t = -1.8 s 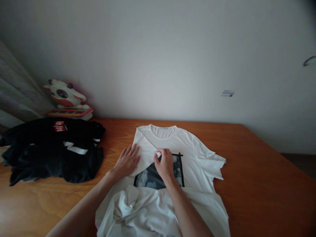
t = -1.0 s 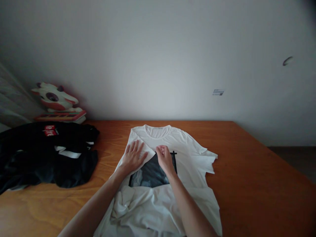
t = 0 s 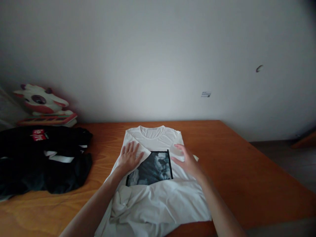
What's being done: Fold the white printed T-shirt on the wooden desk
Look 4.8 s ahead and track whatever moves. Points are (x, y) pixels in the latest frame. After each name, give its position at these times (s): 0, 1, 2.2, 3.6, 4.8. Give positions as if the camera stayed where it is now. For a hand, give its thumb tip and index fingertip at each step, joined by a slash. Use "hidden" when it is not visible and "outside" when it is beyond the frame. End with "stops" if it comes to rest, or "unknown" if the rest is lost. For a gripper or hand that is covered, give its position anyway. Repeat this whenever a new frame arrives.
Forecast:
white printed T-shirt: (153, 176) (152, 178) (151, 178) (154, 178) (150, 165)
left hand: (141, 154)/(138, 144) (164, 153)/(169, 153) (156, 152)/(161, 151) (154, 150)/(156, 141) (136, 146)/(134, 141)
right hand: (177, 155)/(177, 147) (193, 165)/(190, 162) (184, 174)/(182, 172) (189, 164)/(184, 162) (166, 145)/(164, 140)

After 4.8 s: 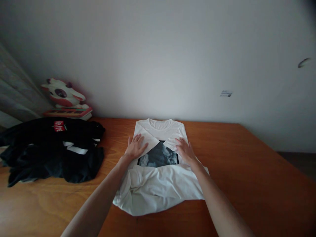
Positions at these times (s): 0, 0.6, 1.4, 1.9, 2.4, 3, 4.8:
white printed T-shirt: (159, 165) (160, 165) (160, 177) (160, 174) (160, 175) (159, 197) (159, 175)
left hand: (145, 144)/(144, 138) (129, 186)/(129, 180) (105, 197)/(111, 187) (103, 164)/(101, 158) (109, 174)/(108, 167) (75, 207)/(72, 208) (93, 205)/(93, 194)
right hand: (177, 145)/(175, 140) (194, 175)/(195, 173) (215, 208)/(208, 200) (219, 172)/(218, 166) (215, 181)/(211, 174) (241, 211)/(236, 211) (226, 224)/(227, 217)

